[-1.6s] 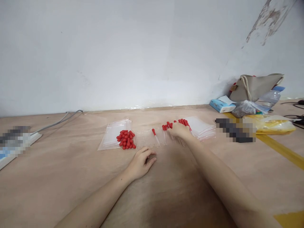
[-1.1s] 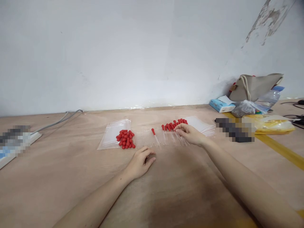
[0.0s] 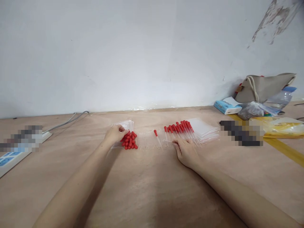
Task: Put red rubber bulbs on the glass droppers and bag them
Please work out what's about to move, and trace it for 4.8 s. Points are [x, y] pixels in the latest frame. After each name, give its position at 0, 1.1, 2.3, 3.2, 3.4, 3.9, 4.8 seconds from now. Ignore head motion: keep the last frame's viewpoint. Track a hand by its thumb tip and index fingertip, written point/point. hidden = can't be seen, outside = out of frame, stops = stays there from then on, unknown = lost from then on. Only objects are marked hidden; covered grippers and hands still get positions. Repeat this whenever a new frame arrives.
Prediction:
red rubber bulb: [122, 130] [152, 153] [153, 158] [174, 129] [173, 127] hidden hidden
clear glass dropper tube: [171, 142] [162, 152] [160, 157] [178, 134] hidden hidden hidden
left hand: [128, 130]/[125, 133] [153, 155]/[156, 153] [154, 160]/[157, 159] stops
right hand: [176, 144]/[173, 144] [168, 154]/[163, 153] [164, 158]/[161, 160] [176, 132]/[178, 132] [171, 131]/[174, 133] [169, 132]/[172, 135] [169, 135]/[171, 136]

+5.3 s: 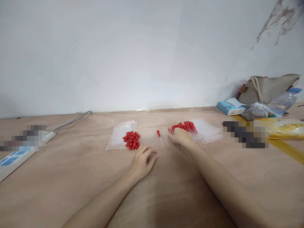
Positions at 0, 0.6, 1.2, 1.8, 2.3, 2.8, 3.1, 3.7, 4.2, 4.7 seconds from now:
red rubber bulb: hidden hidden hidden [136, 129] [136, 126] [155, 154] [157, 156] [160, 161] [158, 162] [172, 129]
clear glass dropper tube: [169, 139] [169, 150] [169, 149] [168, 150] [169, 149] [168, 152] [166, 155] [167, 160] [165, 162] [176, 136]
left hand: [154, 154]/[156, 153] [139, 132]/[133, 132] [146, 137]/[146, 140] [138, 124]/[138, 124] [137, 122]/[138, 122] [158, 156]/[158, 155] [159, 158]/[161, 157] [161, 162]/[163, 164] [161, 163]/[163, 165] [158, 159]/[159, 153]
right hand: [171, 134]/[174, 136] [175, 154]/[171, 152] [176, 151]/[171, 150] [175, 152]/[171, 151] [175, 152]/[171, 151] [175, 154]/[170, 153] [173, 157]/[168, 156] [173, 159]/[168, 159] [170, 162]/[166, 163] [177, 136]/[178, 140]

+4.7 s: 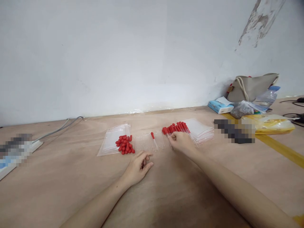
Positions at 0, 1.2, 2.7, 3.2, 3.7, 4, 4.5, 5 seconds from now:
red rubber bulb: hidden hidden hidden hidden [131, 129] [141, 150] [146, 158] [147, 164]
clear glass dropper tube: hidden hidden [161, 140] [160, 147] [162, 150] [160, 150] [155, 157] [155, 161]
left hand: [152, 163]/[154, 156] [152, 163]/[154, 163] [151, 162]/[153, 160] [133, 133]/[130, 134] [133, 130]/[133, 131] [144, 152]/[144, 152] [148, 161]/[150, 161] [149, 164]/[151, 165]
right hand: [170, 137]/[172, 142] [161, 138]/[163, 142] [162, 136]/[165, 138] [167, 151]/[164, 150] [169, 154]/[165, 153] [167, 154]/[164, 154] [164, 158]/[161, 159] [164, 158]/[159, 160]

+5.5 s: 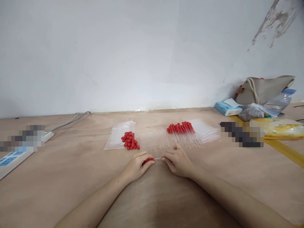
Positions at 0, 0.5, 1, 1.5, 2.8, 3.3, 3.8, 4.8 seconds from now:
red rubber bulb: [150, 160] [179, 130] [178, 129] hidden hidden hidden hidden hidden
clear glass dropper tube: [159, 159] [182, 135] hidden hidden hidden hidden hidden hidden
red rubber bulb: hidden hidden hidden hidden [127, 124] [151, 150] [149, 152] [150, 158]
clear glass dropper tube: hidden hidden hidden hidden [172, 138] [161, 148] [158, 152] [159, 156]
left hand: [154, 161]/[156, 161] [149, 158]/[152, 153] [150, 158]/[152, 157] [150, 158]/[152, 158] [128, 127]/[126, 128] [150, 151]/[153, 149] [153, 154]/[154, 151] [153, 159]/[155, 159]
right hand: [165, 158]/[163, 160] [180, 135]/[180, 139] [177, 133]/[180, 135] [166, 137]/[169, 140] [174, 142]/[172, 139] [167, 152]/[164, 151] [165, 155]/[162, 155] [168, 155]/[161, 156]

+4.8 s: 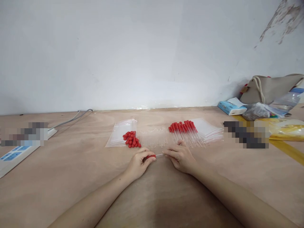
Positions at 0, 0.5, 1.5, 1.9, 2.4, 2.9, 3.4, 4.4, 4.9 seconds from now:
red rubber bulb: [152, 156] [152, 157] [167, 128] stops
clear glass dropper tube: [161, 155] [160, 156] [171, 134] [170, 135] [169, 136] stops
red rubber bulb: hidden hidden hidden hidden hidden hidden [125, 127] [133, 126] [152, 156]
clear glass dropper tube: hidden hidden hidden hidden [165, 134] [170, 145] [169, 146] [170, 145] [167, 147]
left hand: [155, 157]/[157, 158] [155, 158]/[157, 158] [155, 157]/[156, 159] [155, 157]/[157, 159] [137, 137]/[137, 138] [133, 129]/[129, 131] [129, 127]/[128, 129] [133, 128]/[133, 128] [153, 160]/[155, 154]
right hand: [169, 154]/[163, 155] [166, 156]/[163, 157] [169, 132]/[172, 138] [166, 133]/[168, 136] [167, 133]/[169, 137] [171, 147]/[172, 149] [172, 148]/[172, 150] [173, 147]/[171, 146] [172, 149]/[168, 147]

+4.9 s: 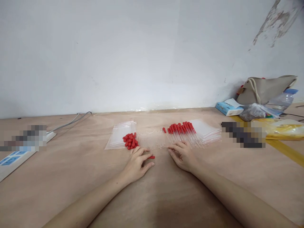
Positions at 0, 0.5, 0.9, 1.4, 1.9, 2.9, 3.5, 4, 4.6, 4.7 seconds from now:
red rubber bulb: [152, 157] [151, 154] [152, 156] [154, 159] [153, 160] [168, 130] [167, 129] hidden hidden hidden
clear glass dropper tube: [166, 148] [161, 154] [160, 155] [160, 158] [159, 159] [171, 135] hidden hidden hidden hidden
clear glass dropper tube: hidden hidden hidden hidden hidden hidden [162, 138] [162, 135] [169, 146] [169, 146]
left hand: [152, 162]/[155, 155] [153, 156]/[154, 155] [155, 158]/[157, 156] [156, 161]/[157, 160] [155, 161]/[157, 161] [153, 160]/[155, 155] [153, 160]/[155, 157] [149, 154]/[150, 153] [138, 133]/[133, 133] [139, 133]/[134, 133]
right hand: [171, 150]/[167, 148] [168, 156]/[163, 154] [169, 155]/[161, 155] [168, 157]/[163, 159] [163, 159]/[162, 161] [169, 133]/[172, 137] [163, 134]/[167, 136] [164, 134]/[166, 137] [175, 152]/[173, 152] [174, 152]/[172, 152]

